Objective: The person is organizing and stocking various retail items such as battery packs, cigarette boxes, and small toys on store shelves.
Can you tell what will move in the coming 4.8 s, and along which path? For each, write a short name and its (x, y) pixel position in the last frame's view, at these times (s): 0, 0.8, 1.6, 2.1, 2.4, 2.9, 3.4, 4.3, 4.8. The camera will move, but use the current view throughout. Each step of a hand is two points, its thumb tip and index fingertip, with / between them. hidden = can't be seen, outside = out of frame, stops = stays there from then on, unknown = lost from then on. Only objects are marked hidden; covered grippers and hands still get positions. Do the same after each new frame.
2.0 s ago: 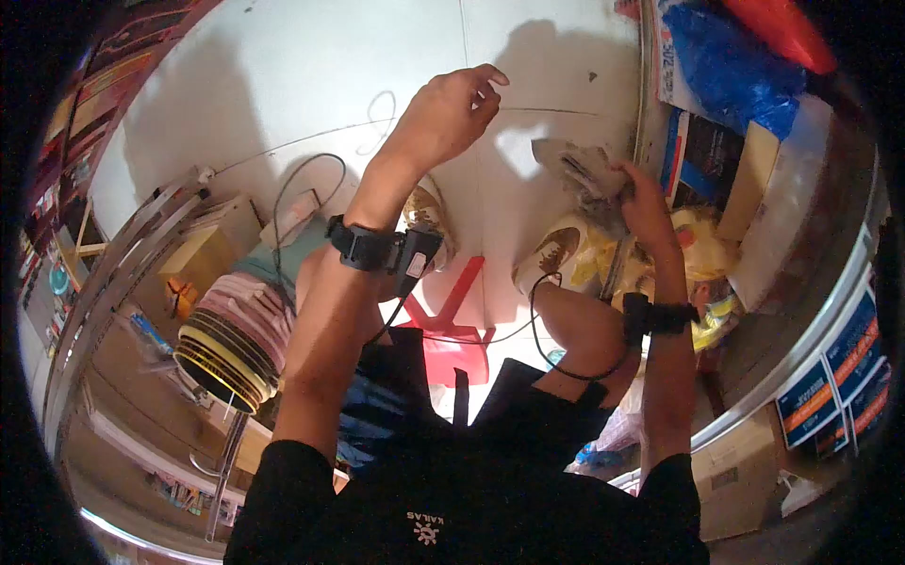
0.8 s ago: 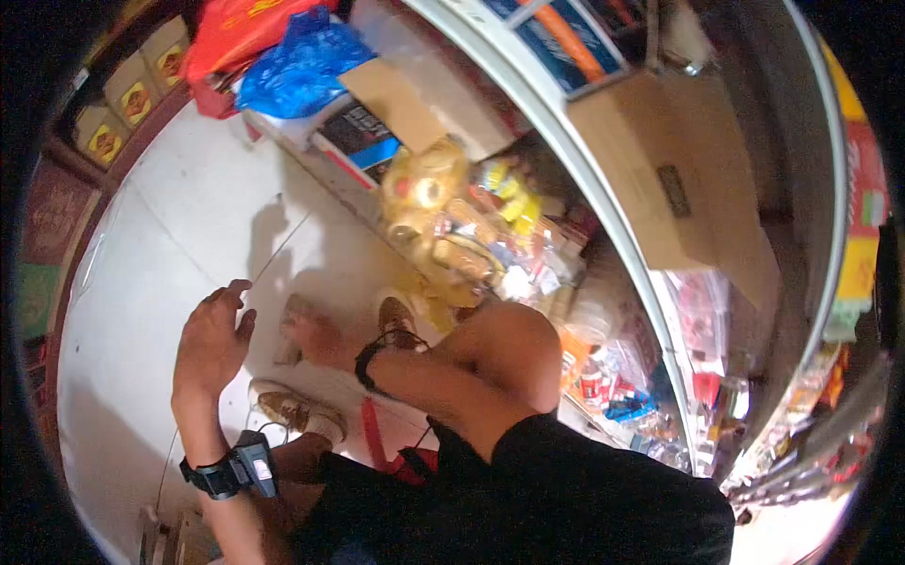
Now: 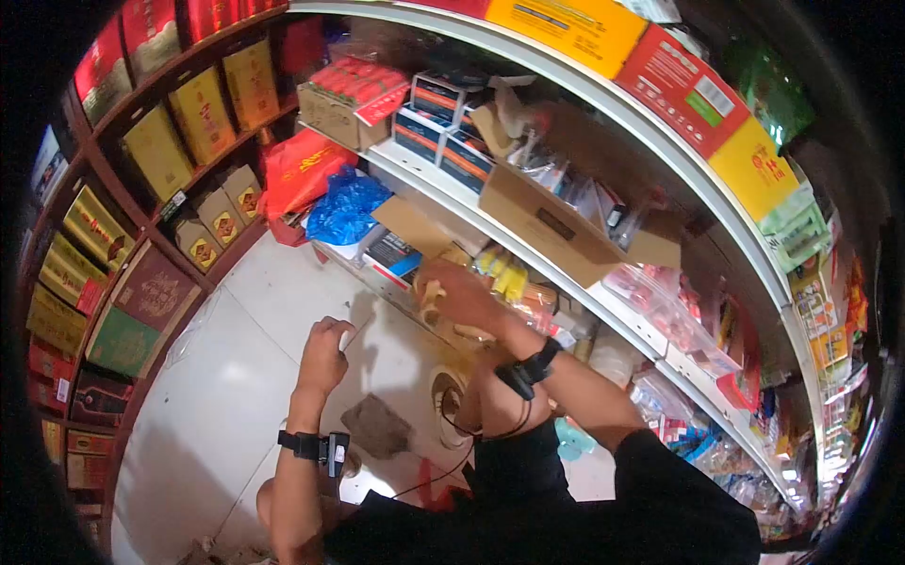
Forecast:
open cardboard box of packaged goods: (566, 205) (566, 205) (566, 205) (566, 205) (566, 205) (564, 200) (558, 214) (562, 217) (534, 244)
left hand: (333, 353)/(352, 332) (344, 355)/(342, 345) (335, 360)/(339, 339) (401, 307)/(399, 273) (499, 219)/(476, 182) (530, 203)/(499, 176) (501, 228)/(458, 178) (495, 134)/(491, 145) (465, 186)/(449, 206)
right hand: (435, 298)/(426, 290) (405, 90)/(427, 72) (346, 279)/(345, 268) (591, 299)/(588, 298) (660, 262)/(652, 261) (651, 237)/(643, 252) (642, 273)/(634, 274) (598, 308)/(618, 266) (620, 313)/(616, 286)

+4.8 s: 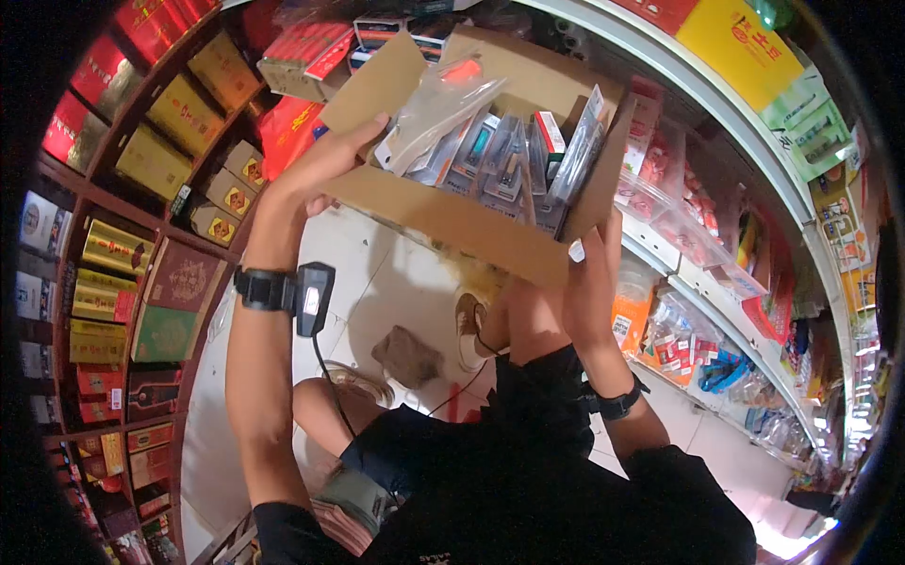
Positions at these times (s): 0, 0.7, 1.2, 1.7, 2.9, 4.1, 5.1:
open cardboard box of packaged goods: (481, 155) (299, 272) (301, 264) (293, 255) stops
left hand: (389, 114)/(391, 136) (257, 301)/(266, 300) (286, 294)/(294, 296) (281, 314)/(287, 313) (372, 110)/(364, 96) (366, 175)/(366, 159) (350, 187)/(350, 171)
right hand: (588, 220)/(587, 190) (349, 248)/(350, 249) (324, 222)/(329, 230) (358, 244)/(354, 230) (427, 142)/(440, 105) (438, 95)/(476, 48) (441, 97)/(482, 47)

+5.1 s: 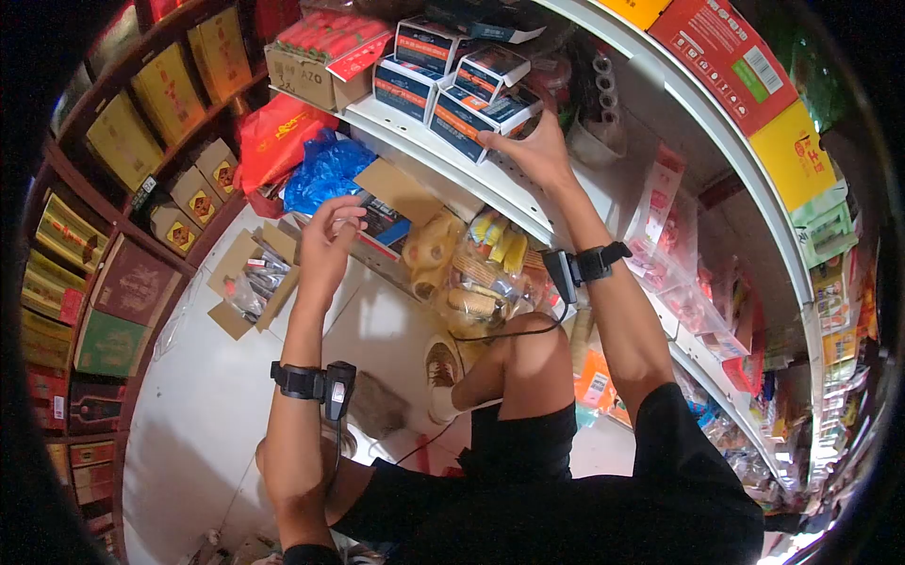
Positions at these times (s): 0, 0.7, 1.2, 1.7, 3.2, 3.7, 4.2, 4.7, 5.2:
small blue-orange padlock box: (491, 72) (490, 72) (401, 158) (296, 276) hidden (281, 337) stops
stack of blue-orange padlock boxes: (482, 119) (468, 116) (468, 116) (468, 116) (468, 116) (460, 106) (470, 127) (486, 135) (505, 133)
left hand: (356, 221)/(358, 201) (349, 239)/(358, 222) (329, 218)/(359, 199) (281, 295)/(280, 271) (275, 319)/(273, 310) (330, 296)/(327, 285) (325, 302)/(322, 292) (327, 310)/(323, 302) (396, 269)/(397, 254)
right hand: (482, 136)/(532, 90) (470, 87)/(490, 115) (394, 214)/(410, 107) (295, 292)/(299, 245) (317, 297)/(319, 287) (440, 121)/(456, 81) (462, 126)/(455, 90) (442, 121)/(484, 79) (467, 125)/(492, 83)

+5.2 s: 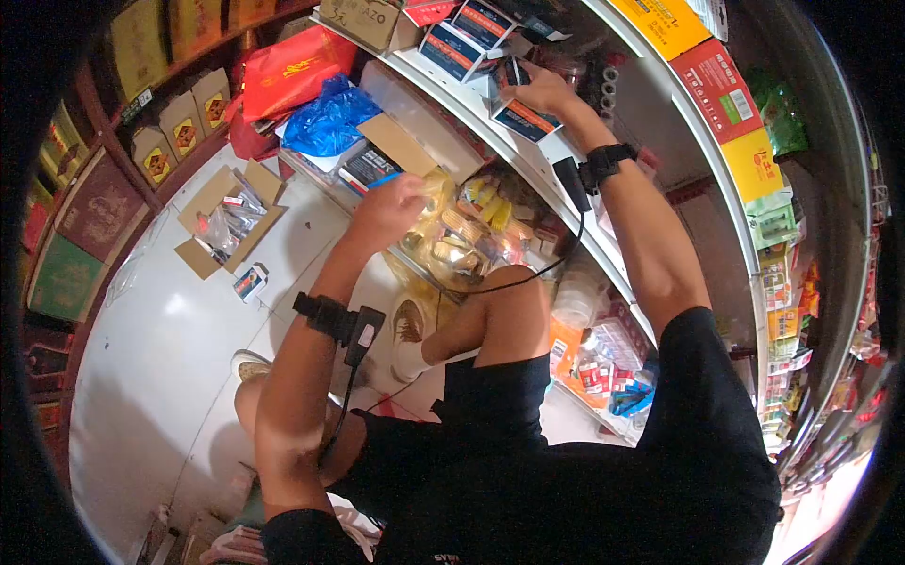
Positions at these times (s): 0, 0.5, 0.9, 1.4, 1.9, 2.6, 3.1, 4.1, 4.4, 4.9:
stack of blue-orange padlock boxes: (526, 107) (525, 120) (518, 139) (488, 149) (352, 232) (297, 259) (289, 245) stops
teal and white carton: (544, 28) (544, 28) (544, 28) (544, 28) (544, 28) hidden hidden (529, 12) (529, 8) (466, 79)
left hand: (422, 199)/(421, 187) (483, 146)/(498, 147) (496, 126)/(508, 136) (473, 153)/(460, 135) (343, 236)/(335, 230) (288, 275)/(292, 272) (297, 274)/(289, 268) (333, 257)/(321, 247) (332, 255)/(318, 246) (354, 208)/(349, 188)
right hand: (502, 92)/(523, 66) (523, 121)/(532, 85) (522, 163)/(535, 106) (487, 172)/(516, 106) (351, 252)/(363, 185) (290, 280)/(298, 238) (291, 256)/(293, 216) (496, 7)/outside (508, 14)/(532, 1) (462, 104)/(496, 51)

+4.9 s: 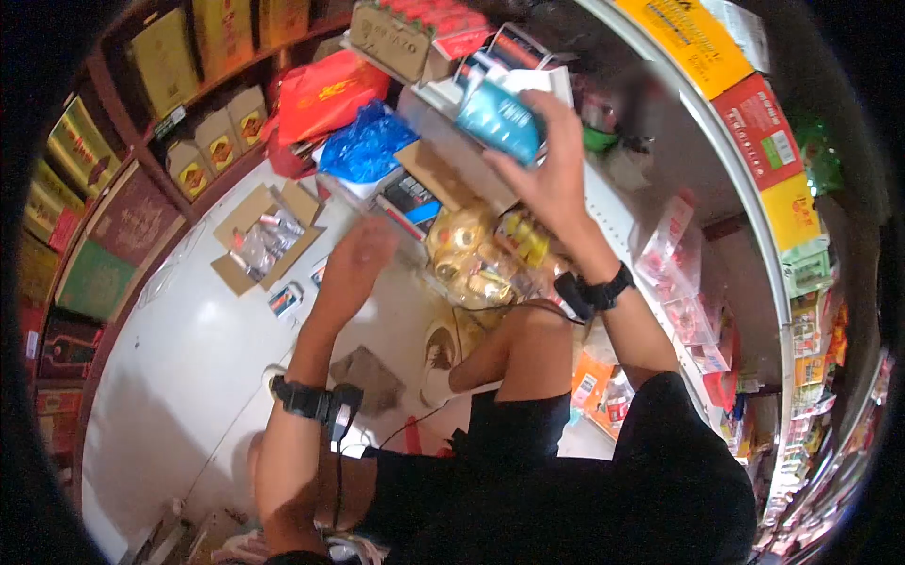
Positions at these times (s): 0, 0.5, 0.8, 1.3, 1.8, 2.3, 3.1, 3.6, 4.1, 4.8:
teal and white carton: (501, 119) (348, 235) (333, 246) (306, 256) (300, 262) (307, 274) (274, 375) (265, 417) (247, 454) (247, 454)
left hand: (386, 252)/(382, 229) (337, 254)/(330, 236) (308, 270)/(300, 260) (294, 273)/(285, 262) (275, 271)/(277, 247) (280, 262)/(281, 241) (278, 306)/(273, 298) (233, 358)/(231, 356) (270, 302)/(269, 301) (344, 306)/(343, 300)
right hand: (496, 152)/(529, 95) (382, 245)/(392, 186) (385, 222)/(411, 185) (356, 238)/(376, 204) (352, 246)/(349, 239) (321, 279)/(314, 273) (301, 328)/(303, 304) (254, 414)/(243, 399) (420, 350)/(414, 347) (394, 303)/(389, 300)

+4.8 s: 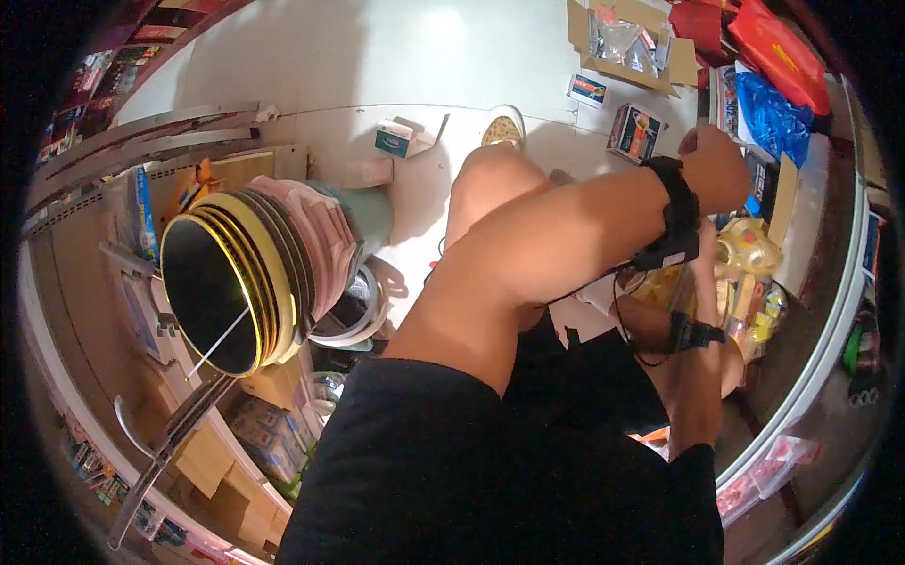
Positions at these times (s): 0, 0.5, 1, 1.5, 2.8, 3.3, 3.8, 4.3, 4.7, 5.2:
clear box with pink and white toy: (368, 172) (368, 172) (381, 168) (576, 96) hidden hidden hidden hidden hidden hidden
left hand: (710, 189)/(709, 182) (375, 42)/(353, 39) (377, 172)/(359, 150) (549, 80)/(602, 50) unknown
right hand: (683, 218)/(683, 211) (653, 210)/(651, 197) (606, 192)/(601, 184) (592, 154)/(627, 98) unknown

